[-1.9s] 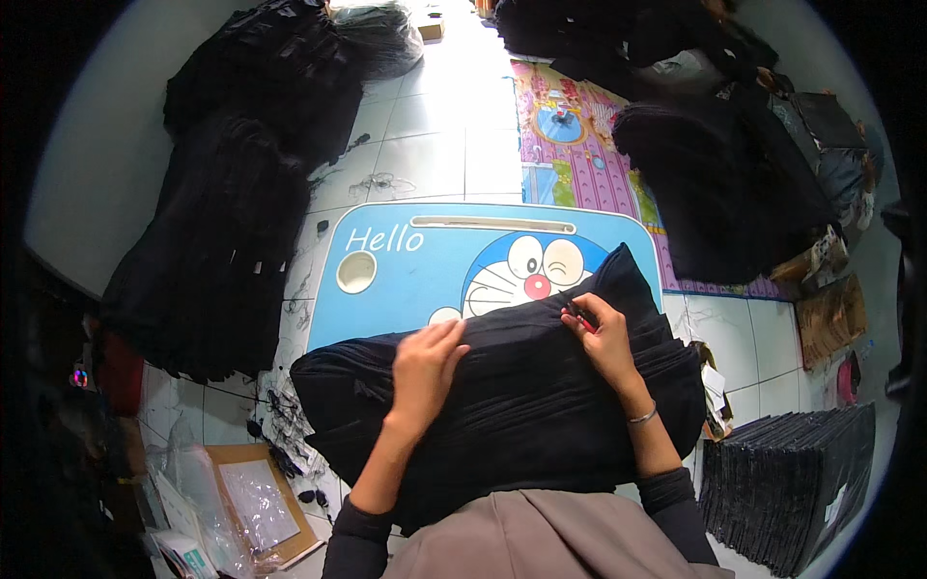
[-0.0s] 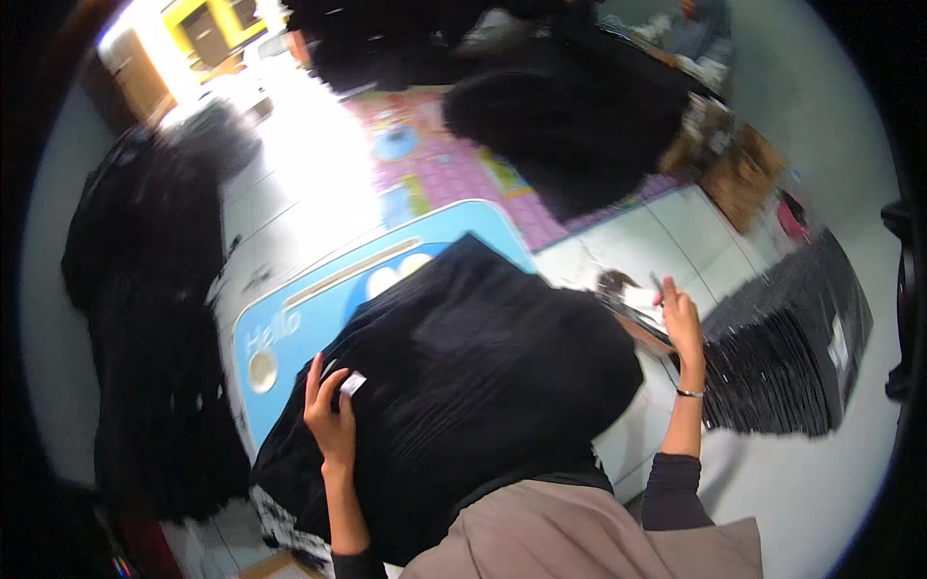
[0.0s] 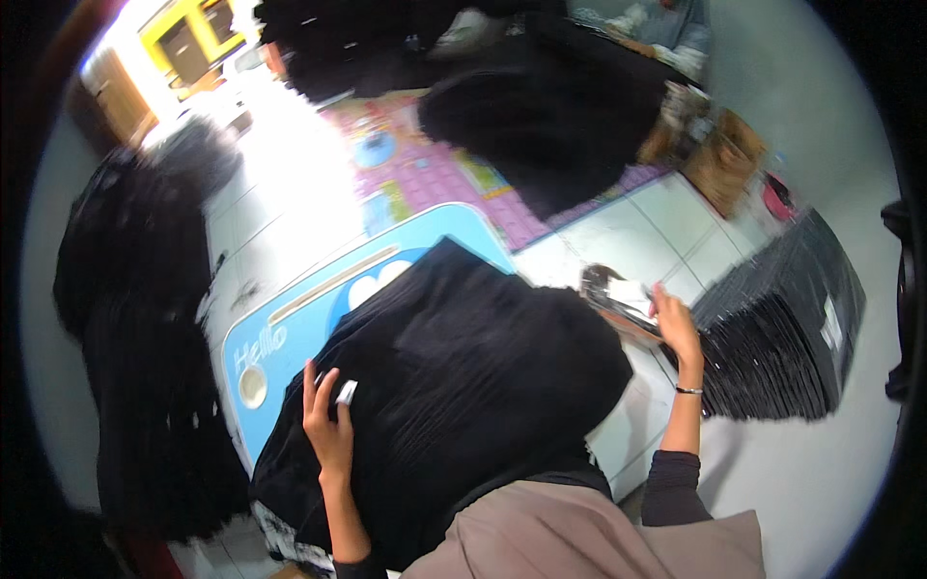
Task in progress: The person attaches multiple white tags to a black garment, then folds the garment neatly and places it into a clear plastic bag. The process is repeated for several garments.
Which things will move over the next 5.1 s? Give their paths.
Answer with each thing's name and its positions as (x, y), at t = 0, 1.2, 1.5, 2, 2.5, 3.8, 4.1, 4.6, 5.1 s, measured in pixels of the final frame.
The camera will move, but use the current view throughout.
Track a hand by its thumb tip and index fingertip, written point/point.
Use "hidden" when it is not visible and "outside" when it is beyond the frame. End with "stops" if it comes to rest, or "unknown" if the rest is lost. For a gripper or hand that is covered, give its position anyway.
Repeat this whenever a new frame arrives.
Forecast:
white hang tag: hidden hidden hidden (465, 354) (364, 370) (366, 367) (365, 366) (367, 367) (323, 384)
white hang tag: hidden hidden hidden (490, 369) (381, 378) (380, 378) (381, 376) (381, 376) (333, 390)
white hang tag: hidden hidden hidden (487, 400) (385, 402) (388, 402) (388, 402) (389, 402) (360, 410)
left hand: (338, 401)/(333, 375) (336, 403)/(342, 375) (338, 407)/(343, 377) (471, 377)/(458, 351) (374, 382)/(358, 369) (376, 381)/(361, 368) (375, 380)/(361, 368) (377, 382)/(361, 368) (332, 395)/(323, 384)
right hand: (651, 290)/(651, 319) (611, 306)/(617, 300) (624, 290)/(627, 285) (526, 308)/(514, 297) (584, 286)/(582, 283) (574, 289)/(578, 284) (574, 293)/(576, 290) (598, 260)/(599, 261) (507, 264)/(493, 258)

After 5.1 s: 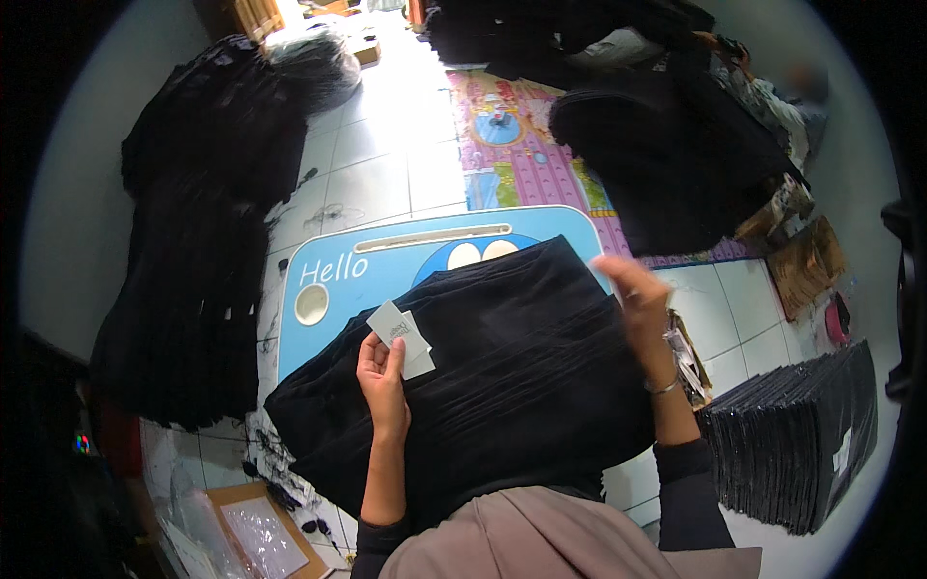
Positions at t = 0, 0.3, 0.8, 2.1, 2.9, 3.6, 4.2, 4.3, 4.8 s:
white hang tag: (392, 327) (386, 369) (425, 381) (432, 401) (488, 374) (440, 370) (448, 372) (450, 373) (457, 380)
white hang tag: (413, 337) (404, 384) (436, 410) stops
white hang tag: (419, 365) (406, 414) hidden hidden hidden hidden hidden hidden hidden
left hand: (398, 340)/(391, 327) (394, 384)/(385, 367) (436, 394)/(426, 382) (436, 402)/(422, 374) (416, 362)/(419, 338) (410, 351)/(414, 345) (417, 356)/(424, 346) (419, 358)/(426, 346) (428, 363)/(428, 356)
right hand: (613, 282)/(603, 271) (558, 356)/(528, 349) (514, 285)/(527, 285) (432, 394)/(437, 388) (468, 344)/(468, 347) (421, 359)/(429, 341) (437, 366)/(436, 359) (439, 364)/(436, 359) (442, 371)/(439, 367)

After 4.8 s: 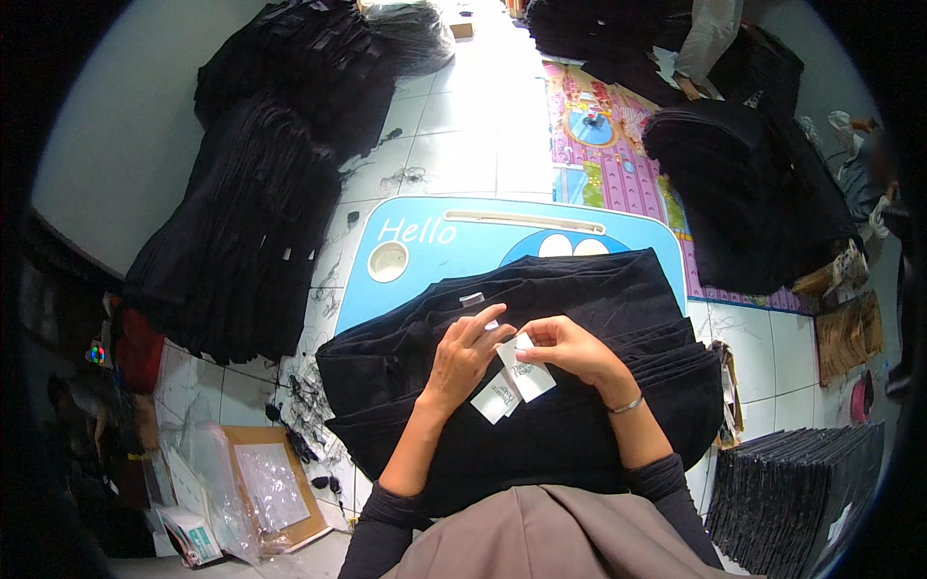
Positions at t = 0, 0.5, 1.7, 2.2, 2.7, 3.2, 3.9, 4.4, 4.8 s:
white hang tag: (526, 368) (533, 376) (542, 345) (516, 337) (511, 340) (507, 352) stops
left hand: (499, 345)/(501, 338) (494, 341)/(496, 331) (478, 336)/(475, 315) (458, 336)/(458, 323) (455, 332)/(451, 326) (478, 343)/(470, 330) (486, 332)/(497, 329) stops
right hand: (514, 356)/(510, 351) (510, 350)/(505, 345) (504, 329)/(506, 321) (483, 330)/(486, 307) (478, 329)/(472, 304) (475, 325)/(477, 324) (500, 312)/(495, 313) (498, 330)/(496, 322) (499, 330)/(497, 323)

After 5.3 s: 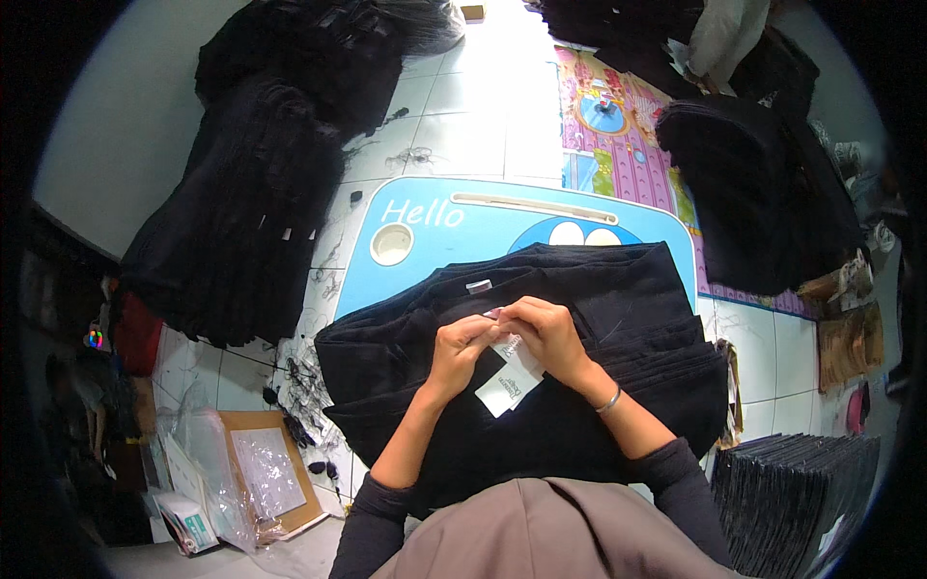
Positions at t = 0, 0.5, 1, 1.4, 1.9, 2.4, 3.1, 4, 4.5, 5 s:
white hang tag: (519, 355) (534, 341) (553, 365) stops
white hang tag: (507, 388) (514, 380) (489, 387) (569, 344) (465, 371) (534, 411) (529, 386) (553, 376) (592, 370) (527, 320)
left hand: (496, 331)/(505, 331) (520, 390)/(495, 368) (482, 390)/(475, 365) (488, 388)/(473, 360) (458, 370)/(457, 362) (528, 410)/(531, 400) (529, 386)/(527, 357) (552, 401)/(541, 351) (483, 317)/(471, 303) (476, 298)/(474, 289)
right hand: (504, 322)/(502, 313) (521, 334)/(533, 290) (518, 371)/(517, 360) (596, 340)/(591, 346) (612, 313)/(610, 306) (676, 346)/(680, 342) (567, 371)/(568, 366) (545, 377)/(563, 354) (582, 322)/(577, 323) (502, 288)/(505, 296)

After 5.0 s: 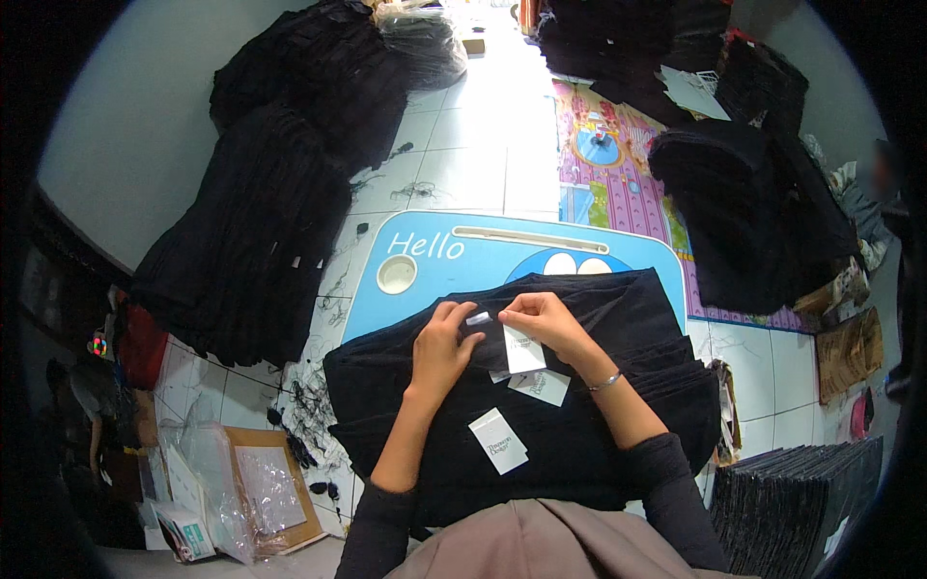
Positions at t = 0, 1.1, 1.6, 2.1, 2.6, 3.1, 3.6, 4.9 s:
white hang tag: (523, 346) (507, 362) (502, 364) (507, 369) (490, 369) (493, 372) (493, 368) (552, 402)
white hang tag: (498, 440) (498, 440) (498, 440) (498, 440) (498, 440) (498, 440) (498, 440) (515, 393)
white hang tag: (504, 450) (504, 450) (504, 450) (504, 450) (504, 450) (504, 450) (504, 450) (495, 427)
left hand: (475, 325)/(473, 317) (475, 340)/(474, 327) (467, 338)/(466, 329) (497, 349)/(498, 340) (485, 331)/(490, 329) (487, 338)/(490, 335) (485, 334)/(492, 330) (481, 353)/(519, 369)
right hand: (499, 316)/(502, 323) (475, 342)/(486, 333) (468, 341)/(466, 333) (482, 313)/(487, 312) (497, 323)/(497, 323) (493, 338)/(496, 331) (492, 333)/(496, 318) (519, 364)/(523, 365)

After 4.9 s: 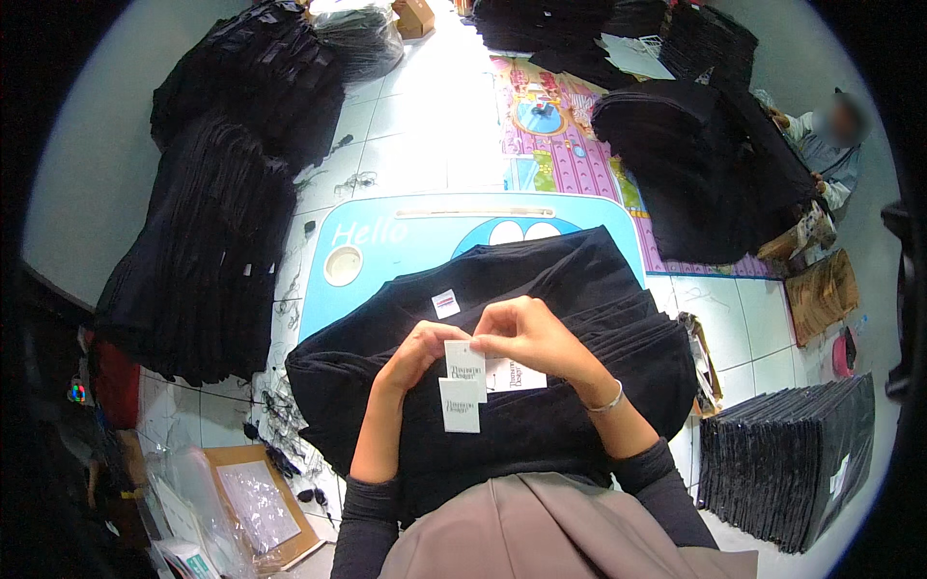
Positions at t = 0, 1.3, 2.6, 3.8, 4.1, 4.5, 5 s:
white hang tag: (465, 366) (452, 317) (484, 297) (502, 317) stops
left hand: (434, 333)/(477, 345) (455, 316)/(463, 304) (437, 317)/(425, 290) (435, 302)/(436, 289) stops
right hand: (474, 339)/(479, 339) (454, 275)/(454, 276) (473, 269)/(473, 275) (462, 289)/(464, 285) stops

